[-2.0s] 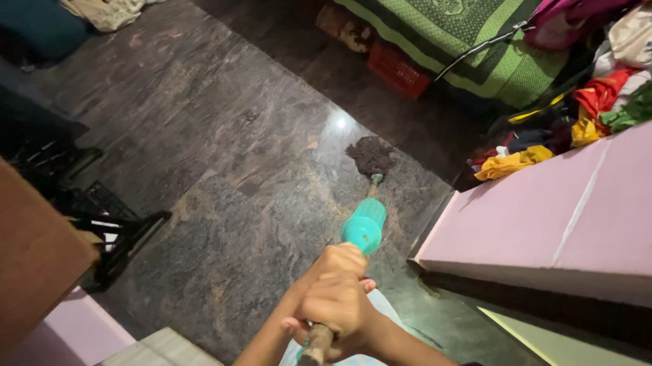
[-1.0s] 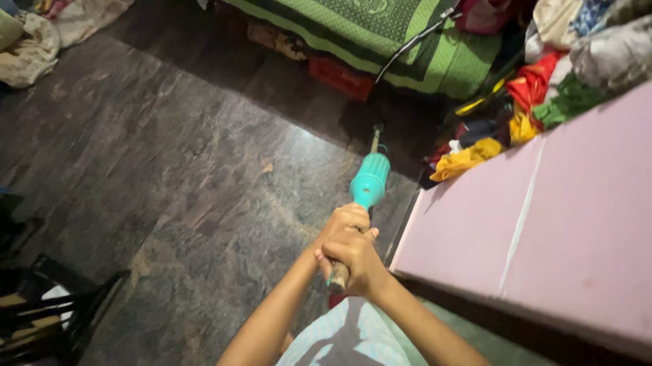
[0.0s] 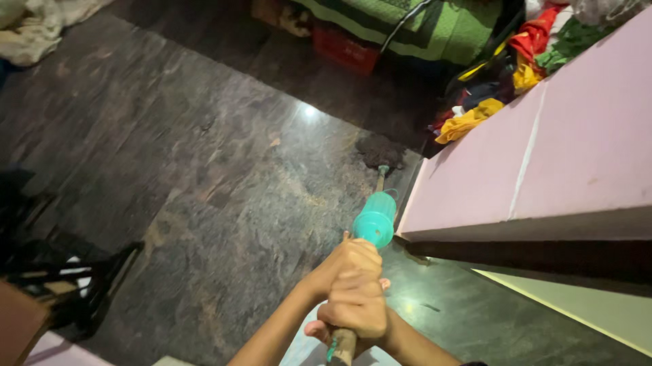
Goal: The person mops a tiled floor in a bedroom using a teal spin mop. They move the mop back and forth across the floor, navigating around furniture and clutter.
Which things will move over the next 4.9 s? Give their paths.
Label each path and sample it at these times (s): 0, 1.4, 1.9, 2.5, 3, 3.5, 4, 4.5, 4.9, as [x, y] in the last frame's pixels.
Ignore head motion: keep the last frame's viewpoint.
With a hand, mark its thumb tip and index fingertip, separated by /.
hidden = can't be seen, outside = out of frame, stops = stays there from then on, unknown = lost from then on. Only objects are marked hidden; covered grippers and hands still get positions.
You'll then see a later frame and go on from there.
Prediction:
teal spin mop: [374, 224] [370, 234] outside [359, 286] [393, 163] [367, 228] outside [234, 364] [205, 284]
left hand: [385, 286]/[362, 276] [360, 275]/[346, 272] outside [289, 332]/[311, 305] [384, 203]/[379, 193] [359, 250]/[348, 246] outside outside [260, 290]/[247, 312]
right hand: [303, 326]/[325, 318] [283, 314]/[301, 314] outside outside/[273, 357] [332, 223]/[347, 219] [293, 309]/[310, 298] outside outside outside

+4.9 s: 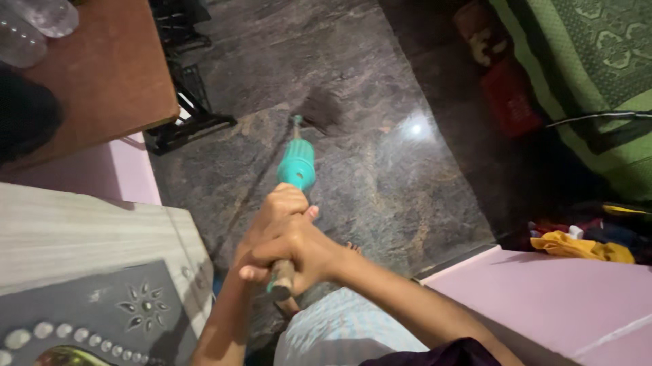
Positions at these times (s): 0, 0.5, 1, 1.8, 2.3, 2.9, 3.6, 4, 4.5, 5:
teal spin mop: [297, 170] [380, 206] [404, 346] [344, 258] [265, 187] [344, 261] [353, 197] [275, 99] [279, 112] [275, 176]
left hand: [319, 213]/[297, 219] [409, 268]/[385, 263] outside [360, 304]/[356, 303] [314, 231]/[303, 232] [448, 333]/[430, 319] [444, 244]/[440, 233] [338, 123]/[330, 125] [344, 137]/[334, 138] [325, 209]/[343, 190]
right hand: [249, 283]/[274, 271] [346, 327]/[374, 328] outside outside/[304, 353] [260, 315]/[282, 284] outside [468, 253]/[459, 247] [326, 117]/[325, 115] [328, 142]/[329, 142] [315, 219]/[323, 218]

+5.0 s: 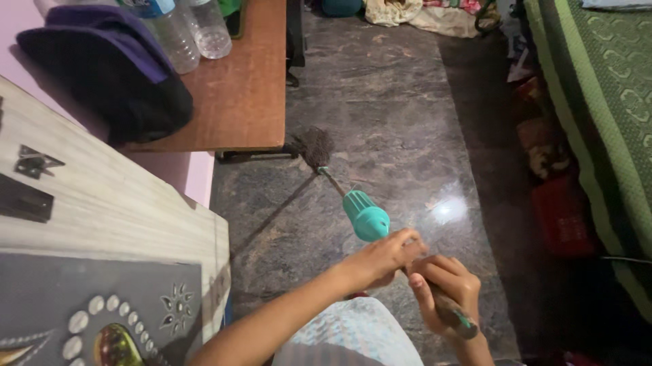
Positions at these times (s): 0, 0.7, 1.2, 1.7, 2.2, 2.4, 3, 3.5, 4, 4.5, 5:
teal spin mop: [370, 221] [338, 139] [345, 32] [358, 37] [339, 45] [339, 30] outside outside outside [379, 5] outside
left hand: [399, 263]/[426, 252] [364, 189]/[362, 178] [356, 60]/[355, 62] [371, 71]/[370, 68] [364, 101]/[362, 91] [364, 86]/[362, 76] [369, 15]/[368, 13] [367, 5]/[361, 3] [393, 30]/[389, 27] [384, 53]/[379, 49] [418, 23]/[416, 19]
right hand: [413, 274]/[416, 275] [348, 178]/[350, 180] [341, 60]/[344, 57] [361, 63]/[363, 61] [342, 62]/[354, 75] [350, 46]/[355, 58] [350, 3]/[365, 8] [347, 1]/[353, 4] outside/[386, 8] [358, 11]/[374, 28] [394, 14]/[405, 16]

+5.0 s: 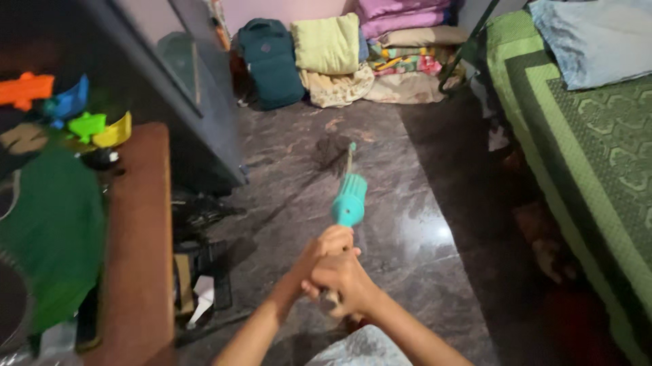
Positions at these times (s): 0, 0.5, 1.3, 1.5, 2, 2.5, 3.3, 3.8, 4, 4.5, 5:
teal spin mop: [348, 206] [368, 181] outside [381, 332] [424, 178] [465, 149] outside [474, 332] [500, 282] [544, 253] outside
left hand: [353, 261]/[350, 252] [382, 232]/[368, 228] outside outside [402, 227]/[401, 213] [459, 198]/[450, 189] outside outside [478, 343]/[465, 331] [513, 305]/[512, 300] outside
right hand: [307, 287]/[327, 287] [336, 254]/[352, 257] outside outside [351, 243]/[359, 240] [421, 202]/[425, 200] outside outside outside [502, 328]/[520, 335] outside

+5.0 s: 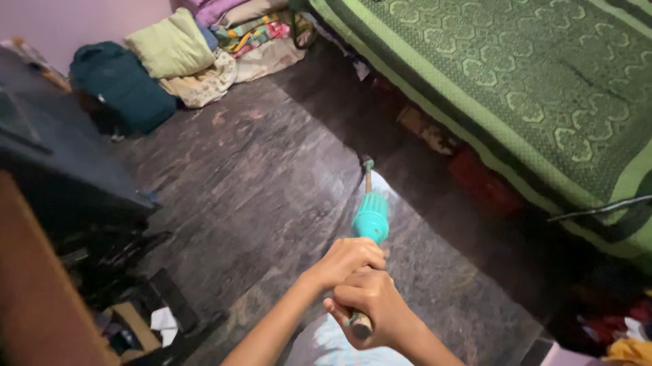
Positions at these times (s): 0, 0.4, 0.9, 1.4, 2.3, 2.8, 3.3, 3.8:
teal spin mop: [371, 223] [344, 351] [379, 276] [452, 213] outside outside [338, 292] [337, 312]
left hand: [374, 277]/[369, 271] outside [374, 327]/[359, 314] [450, 265]/[428, 256] outside outside [373, 321]/[367, 321] [375, 334]/[370, 337]
right hand: [329, 307]/[350, 314] outside outside/[307, 359] [403, 272]/[421, 282] outside outside outside outside

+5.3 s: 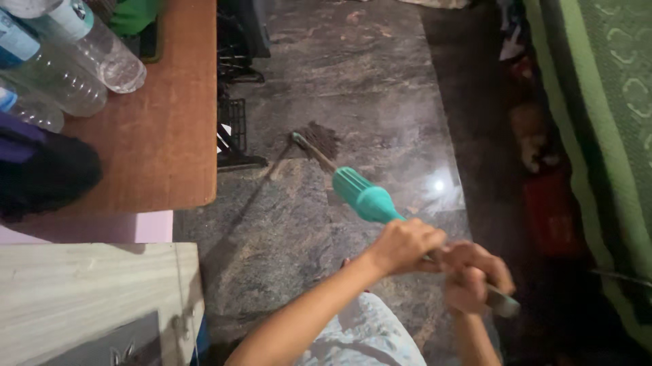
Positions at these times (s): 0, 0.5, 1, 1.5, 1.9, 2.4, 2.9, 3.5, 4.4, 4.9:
teal spin mop: [371, 201] [318, 166] [352, 310] outside [408, 274] [465, 232] outside outside [508, 347] outside
left hand: [444, 268]/[431, 244] [342, 215]/[340, 215] outside/[395, 365] outside [392, 334]/[381, 324] [447, 291]/[434, 280] outside outside outside outside
right hand: [475, 271]/[468, 268] [329, 244]/[335, 240] outside outside [329, 364]/[342, 364] [409, 315]/[414, 311] outside outside outside outside

